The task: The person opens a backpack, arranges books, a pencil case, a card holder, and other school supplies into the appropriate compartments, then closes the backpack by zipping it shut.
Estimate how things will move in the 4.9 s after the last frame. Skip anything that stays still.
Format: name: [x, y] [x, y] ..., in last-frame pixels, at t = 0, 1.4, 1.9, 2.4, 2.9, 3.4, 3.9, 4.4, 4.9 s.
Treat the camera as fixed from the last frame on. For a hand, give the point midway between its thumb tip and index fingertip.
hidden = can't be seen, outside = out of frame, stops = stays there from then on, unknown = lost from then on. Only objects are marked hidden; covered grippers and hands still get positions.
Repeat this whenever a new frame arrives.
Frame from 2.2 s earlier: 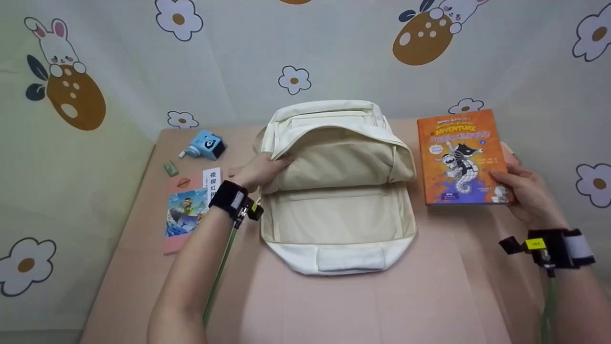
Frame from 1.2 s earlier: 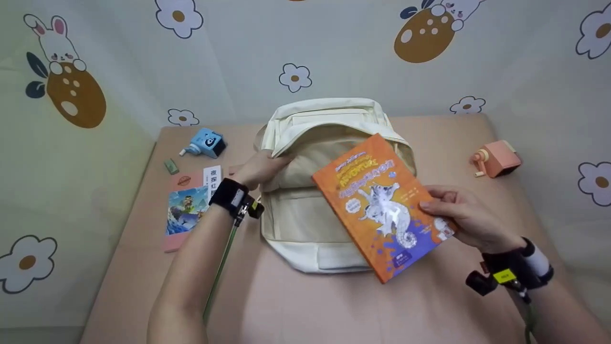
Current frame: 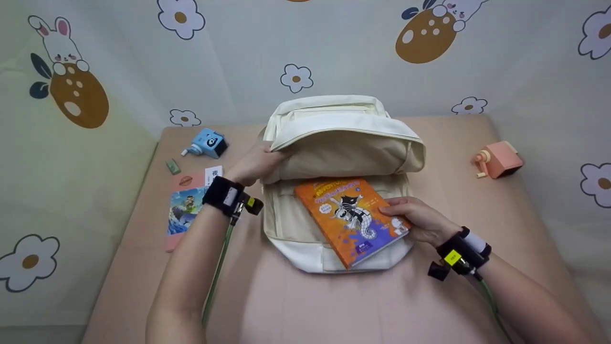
orange and purple book: [352, 216] [344, 193] stops
right hand: [372, 212] [356, 183] [367, 183] [391, 192] [426, 167] [396, 159] [391, 169] [391, 165] [389, 160]

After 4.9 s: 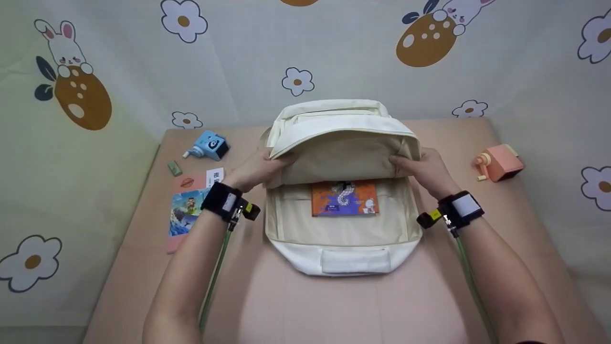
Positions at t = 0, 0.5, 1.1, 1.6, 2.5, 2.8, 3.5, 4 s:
pink and white book: [190, 208] [190, 208] [190, 208] [190, 208] [197, 211] [197, 209] [199, 208] [203, 200]
left hand: [293, 155] [276, 159] [211, 194] [175, 228] [179, 234] [177, 234] [170, 222] [171, 212]

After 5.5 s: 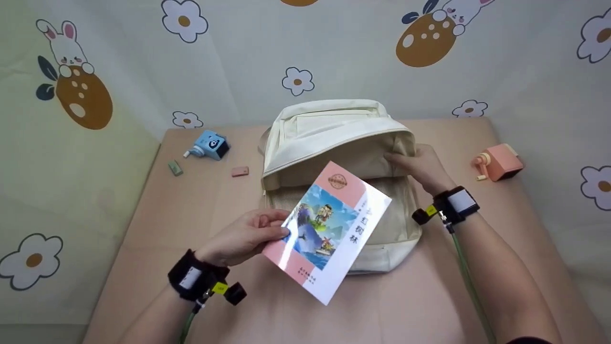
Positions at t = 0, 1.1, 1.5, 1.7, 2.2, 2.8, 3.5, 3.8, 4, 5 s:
pink and white book: [327, 230] [336, 212] [335, 204] [334, 204] [336, 205] [341, 194] [339, 198] stops
cream backpack: [344, 166] [339, 178] stops
left hand: [289, 228] [308, 215] [309, 205] [308, 202] [304, 216] [311, 201] [296, 202] [269, 202] [257, 187] [281, 182]

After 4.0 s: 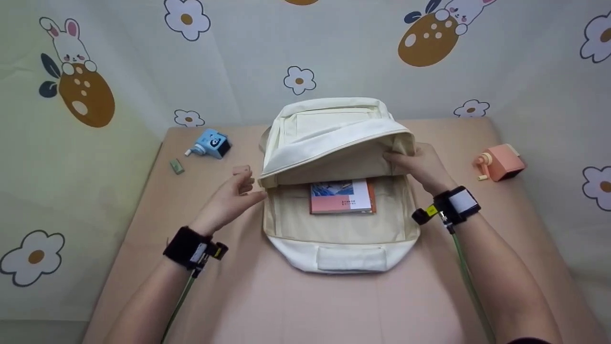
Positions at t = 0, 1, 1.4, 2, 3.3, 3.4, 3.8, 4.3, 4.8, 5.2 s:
left hand: [258, 185] [282, 180] [282, 188] [284, 200] [286, 215] [286, 216] [285, 221] [286, 223] [269, 203] [257, 188]
right hand: [383, 158] [388, 167] [394, 179] [396, 195] [393, 213] [393, 213] [397, 213] [391, 213] [366, 198] [305, 195]

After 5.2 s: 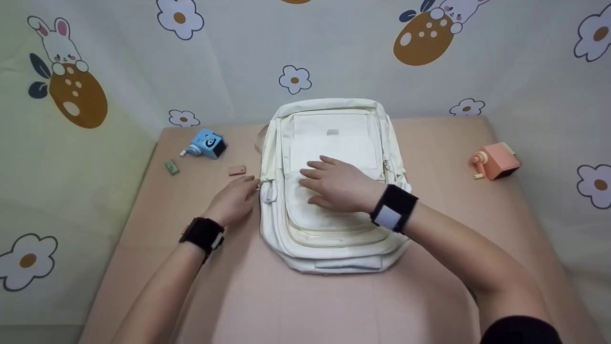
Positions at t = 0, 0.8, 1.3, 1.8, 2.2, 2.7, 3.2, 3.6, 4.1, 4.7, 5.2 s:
left hand: [253, 188] [252, 193] [254, 192] [253, 197] [252, 207] [253, 212] [254, 213] [253, 213] [253, 217] [253, 237] [253, 240]
right hand: [301, 195] [264, 196] [267, 199] [267, 200] [268, 200] [266, 198] [285, 226] [299, 250] stops

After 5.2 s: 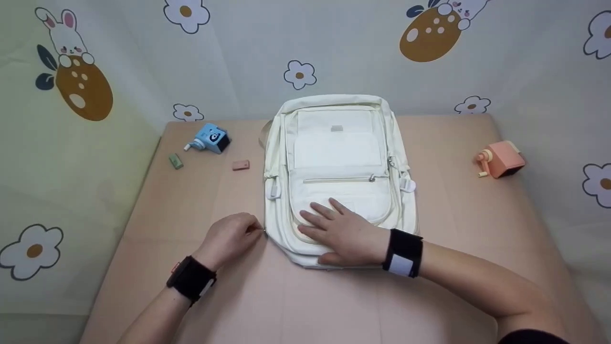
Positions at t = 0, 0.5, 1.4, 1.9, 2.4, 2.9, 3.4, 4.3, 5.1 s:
left hand: [256, 235] [256, 234] [263, 247] [274, 254] [273, 252] [279, 254] [292, 259] [291, 259] [297, 258]
right hand: [305, 247] [346, 249] unknown

